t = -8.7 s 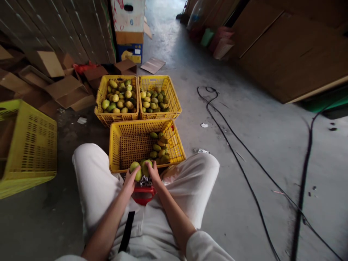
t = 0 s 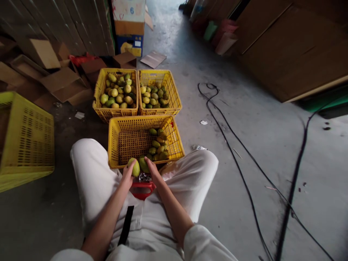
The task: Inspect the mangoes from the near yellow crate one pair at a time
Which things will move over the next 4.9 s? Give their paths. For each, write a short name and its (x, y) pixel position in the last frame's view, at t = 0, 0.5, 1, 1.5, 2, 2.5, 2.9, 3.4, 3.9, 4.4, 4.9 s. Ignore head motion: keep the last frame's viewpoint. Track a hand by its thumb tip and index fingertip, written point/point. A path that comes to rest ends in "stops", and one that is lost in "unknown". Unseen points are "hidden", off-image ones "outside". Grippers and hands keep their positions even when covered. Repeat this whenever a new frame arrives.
green mango: (144, 165) (158, 106) hidden hidden hidden hidden hidden hidden hidden hidden hidden
yellow mango: hidden hidden hidden hidden hidden hidden hidden (148, 140) (147, 144) (146, 160) (134, 164)
green mango: (153, 132) (153, 132) (153, 132) (153, 132) (153, 132) (153, 132) (153, 132) (150, 136) (134, 140) (153, 155) (151, 162)
right hand: (143, 156)/(143, 161) (161, 113)/(154, 115) (145, 162)/(144, 164) (144, 161)/(145, 162) (157, 149)/(158, 147) (161, 137)/(161, 134) (153, 137)/(150, 136) (143, 141)/(146, 139) (151, 135)/(141, 141) (155, 152)/(152, 148) (151, 150)/(148, 152)

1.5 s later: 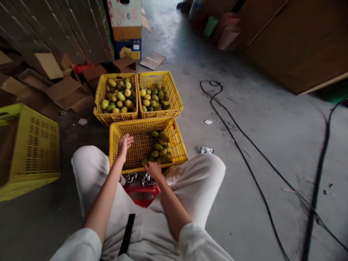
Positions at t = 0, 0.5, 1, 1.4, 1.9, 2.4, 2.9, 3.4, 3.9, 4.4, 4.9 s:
yellow mango: hidden hidden hidden hidden (150, 143) (146, 150) (146, 165) (135, 170) (135, 170) (135, 166) (133, 171)
green mango: (155, 134) (155, 134) (155, 134) (154, 134) (152, 139) (133, 146) (153, 161) (151, 167) (152, 167) (154, 162) (151, 165)
left hand: (126, 135)/(130, 136) (140, 163)/(141, 164) (139, 169)/(142, 170) (140, 170)/(143, 172) (141, 170)/(143, 170) (134, 153)/(129, 146) (139, 163)/(140, 162) (135, 162)/(136, 161) (133, 159)/(137, 161) (129, 161)/(134, 157) (128, 161)/(133, 159)
right hand: (146, 165)/(147, 167) (159, 152)/(160, 150) (163, 140)/(164, 137) (155, 140)/(152, 139) (145, 144)/(148, 142) (149, 140)/(140, 146) (154, 157)/(151, 153) (151, 155)/(148, 157) (153, 155)/(149, 157) (155, 156)/(149, 154) (154, 157)/(148, 154)

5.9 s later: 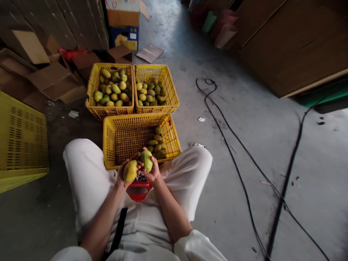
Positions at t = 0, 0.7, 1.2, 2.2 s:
yellow mango: (130, 171) (127, 163) (130, 163) (130, 165)
left hand: (128, 160)/(135, 154) (125, 156)/(127, 153) (123, 157)/(128, 151) (123, 154)/(127, 156)

